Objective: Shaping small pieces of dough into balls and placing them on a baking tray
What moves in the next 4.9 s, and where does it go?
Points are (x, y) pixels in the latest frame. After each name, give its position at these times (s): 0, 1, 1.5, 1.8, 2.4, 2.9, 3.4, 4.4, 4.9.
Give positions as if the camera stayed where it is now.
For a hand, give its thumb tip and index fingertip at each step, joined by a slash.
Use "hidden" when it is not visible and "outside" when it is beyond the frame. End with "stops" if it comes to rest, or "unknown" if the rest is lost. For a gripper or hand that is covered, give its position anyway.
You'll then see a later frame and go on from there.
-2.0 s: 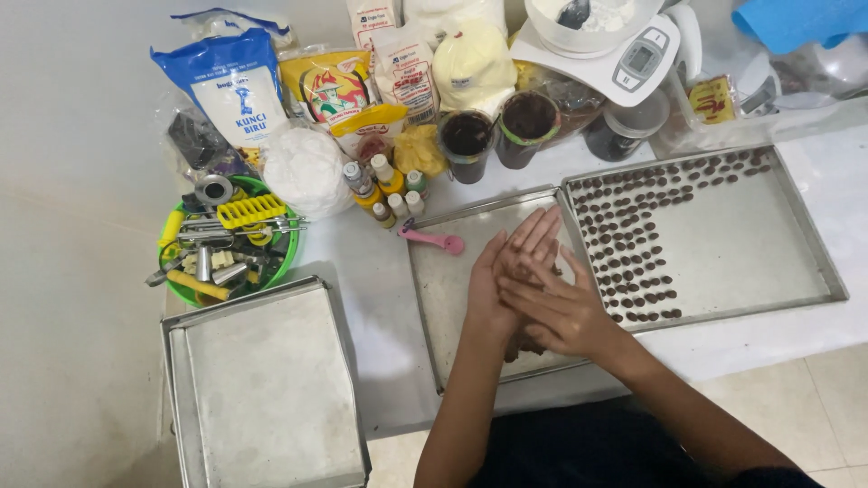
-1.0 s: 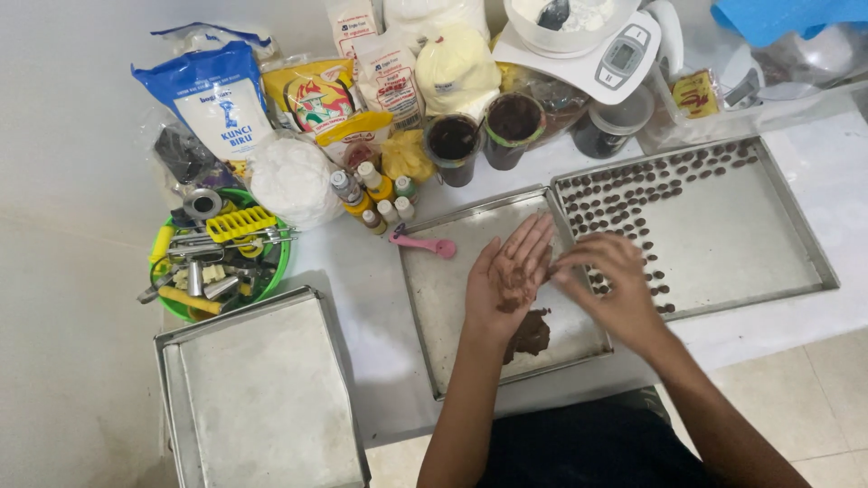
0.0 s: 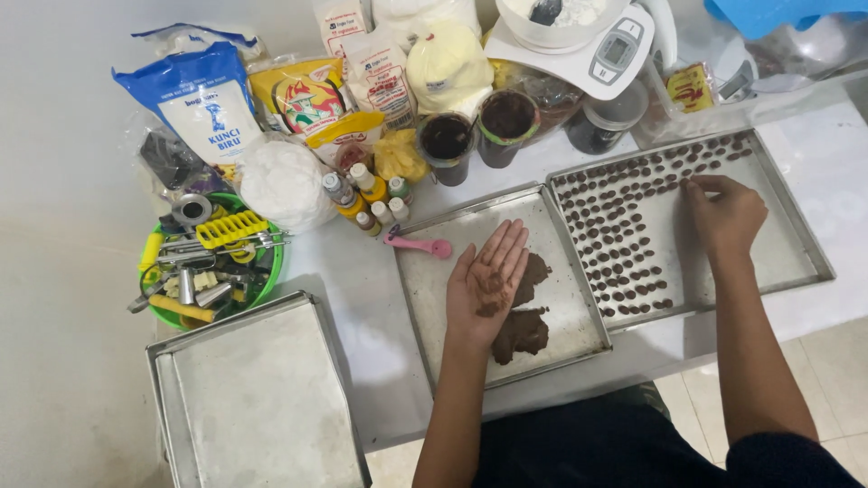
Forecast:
small brown dough ball: hidden hidden hidden (548, 263) (554, 280) (503, 282) hidden hidden (524, 285)
left hand: (477, 245)/(508, 223) (452, 247)/(482, 221) (454, 248)/(484, 222) (457, 245)/(487, 220) (462, 245)/(491, 221) (493, 236)/(521, 211) (495, 235)/(525, 210) (488, 235)/(518, 208) (485, 237)/(511, 208)
right hand: (692, 180)/(692, 179) (549, 289)/(554, 256) (550, 274)/(546, 255) (550, 273)/(547, 258) (561, 286)/(559, 280) (519, 295)/(509, 283) (505, 322)/(499, 297) (523, 308)/(513, 280) (532, 290)/(528, 282)

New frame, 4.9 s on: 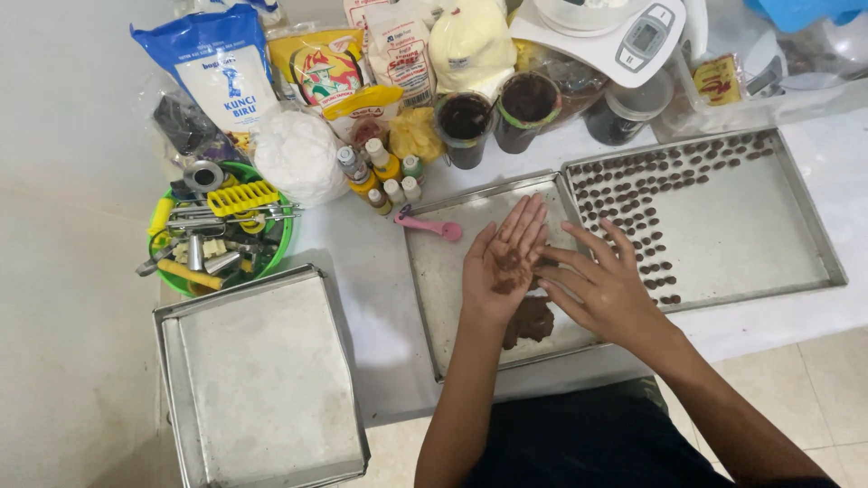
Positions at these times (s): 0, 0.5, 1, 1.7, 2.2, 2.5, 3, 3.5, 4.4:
small brown dough ball: (534, 275) (523, 277) (527, 275) (529, 278) (531, 280) (528, 272) (531, 270) (534, 267) (716, 183)
left hand: (497, 225)/(526, 198) (504, 228)/(540, 205) (519, 227)/(556, 211) (516, 229)/(554, 206) (512, 230)/(546, 206) (514, 230)/(547, 206) (519, 224)/(555, 201) (518, 223)/(558, 206) (517, 229)/(552, 213)
right hand: (542, 281)/(538, 273) (531, 277)/(530, 275) (528, 280)/(546, 283) (532, 290)/(524, 267) (546, 310)/(539, 284) (550, 310)/(539, 285) (534, 313)/(517, 274) (538, 279)/(535, 265) (716, 183)/(717, 180)

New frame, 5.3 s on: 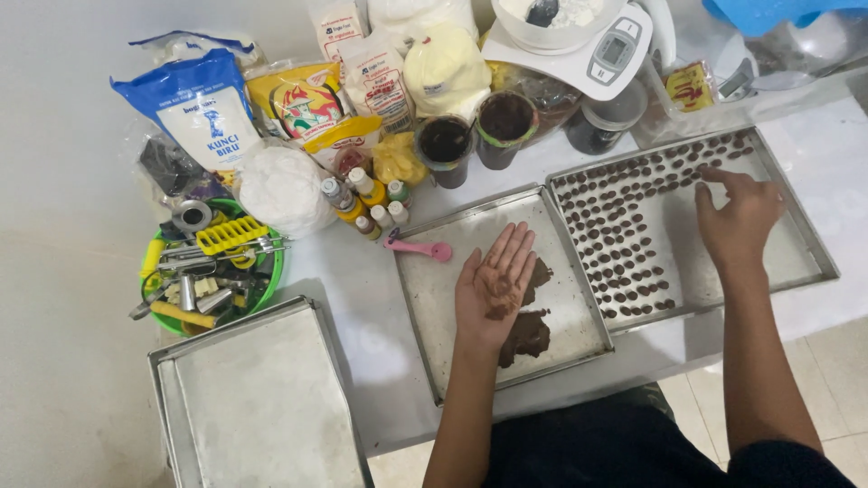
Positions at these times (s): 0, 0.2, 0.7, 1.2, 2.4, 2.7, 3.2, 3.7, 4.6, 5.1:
small brown dough ball: hidden hidden hidden (539, 256) hidden hidden (518, 287) hidden hidden (516, 297)
left hand: (482, 248)/(512, 226) (469, 247)/(497, 223) (464, 249)/(495, 223) (464, 247)/(494, 223) (488, 242)/(517, 219) (491, 240)/(525, 214) (492, 246)/(524, 220) (487, 241)/(521, 213) (489, 237)/(527, 211) (492, 242)/(528, 214)
right hand: (703, 186)/(702, 173) (611, 238)/(605, 218) (547, 279)/(536, 255) (545, 275)/(543, 257) (515, 314)/(501, 302) (506, 341)/(494, 302) (535, 310)/(518, 282) (523, 347)/(499, 310) (519, 331)/(497, 286) (517, 299)/(518, 295)

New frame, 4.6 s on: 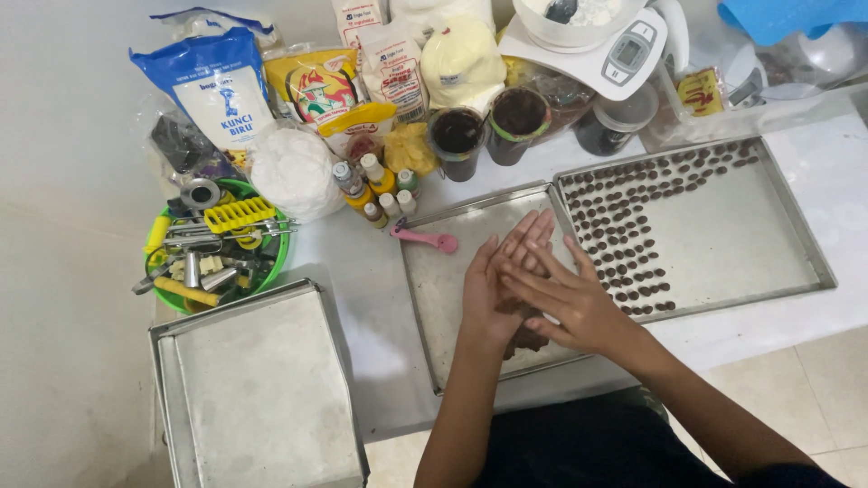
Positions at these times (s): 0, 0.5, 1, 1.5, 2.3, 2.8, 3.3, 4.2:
small brown dough ball: hidden (523, 289) (534, 282) (524, 279) (733, 189) (719, 182) (716, 174) (716, 174)
left hand: (498, 232)/(535, 210) (500, 238)/(536, 213) (502, 241)/(538, 217) (509, 240)/(545, 218) (499, 249)/(532, 232) (495, 254)/(527, 236) (498, 255)/(529, 236) (466, 255)/(491, 230)
right hand: (523, 325)/(503, 280) (522, 294)/(523, 290) (534, 283)/(543, 282) (528, 288)/(524, 277) (733, 191)/(734, 190) (720, 185)/(725, 184) (723, 189)/(727, 186) (558, 281)/(554, 260)

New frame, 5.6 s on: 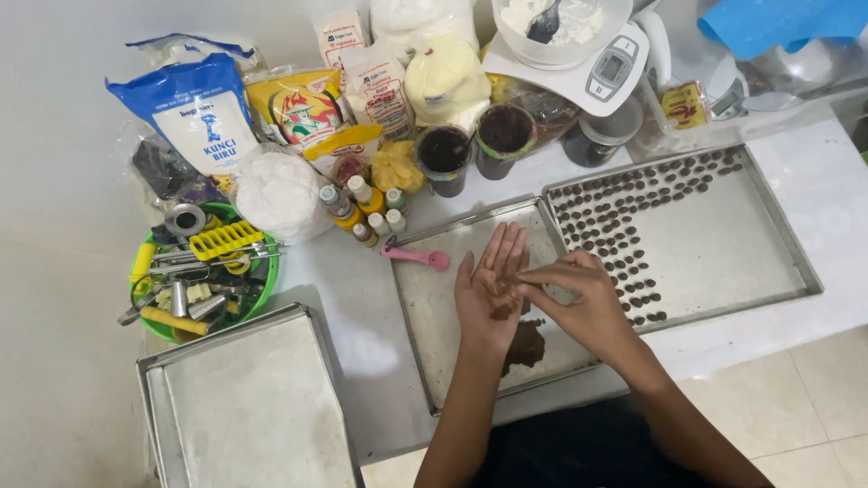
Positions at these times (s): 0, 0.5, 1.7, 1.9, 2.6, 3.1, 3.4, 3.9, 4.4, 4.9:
left hand: (473, 250)/(501, 226) (475, 245)/(509, 218) (473, 245)/(500, 218) (474, 246)/(501, 219) (472, 247)/(502, 219) (475, 248)/(510, 222) (474, 246)/(510, 218) (490, 245)/(525, 224) (494, 249)/(529, 230) (484, 246)/(519, 219)
right hand: (523, 285)/(515, 277) (514, 291)/(514, 286) (531, 294)/(534, 293) (528, 292)/(531, 291) (531, 302)/(523, 302) (513, 305)/(506, 285) (519, 309)/(511, 286) (512, 348)/(498, 315) (513, 312)/(504, 270) (538, 355)/(512, 316)

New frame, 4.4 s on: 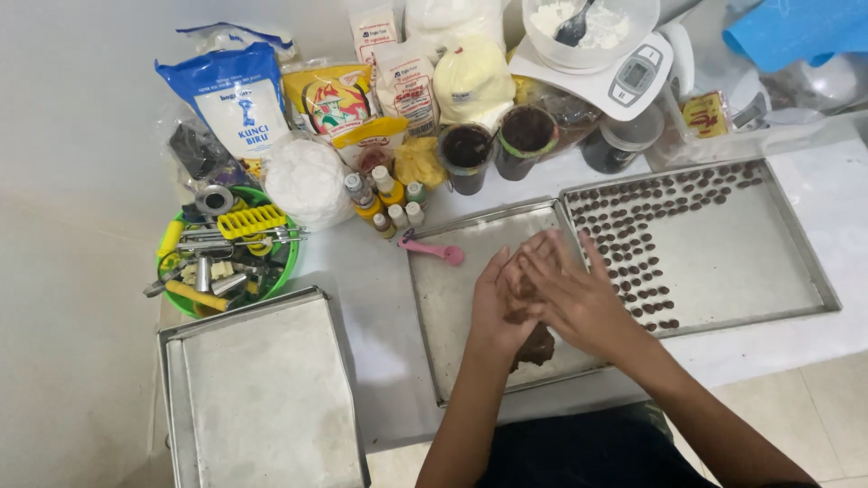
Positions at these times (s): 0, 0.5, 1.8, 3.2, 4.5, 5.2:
small brown dough ball: hidden hidden (525, 304) (735, 201) hidden hidden
left hand: (510, 246)/(545, 230) (501, 242)/(536, 218) (520, 252)/(554, 233) (516, 264)/(548, 250) (492, 261)/(521, 241) (499, 262)/(528, 244)
right hand: (526, 307)/(519, 265) (549, 347)/(524, 309) (533, 312)/(530, 298) (739, 201)/(748, 196) (547, 299)/(542, 277) (552, 297)/(557, 294)

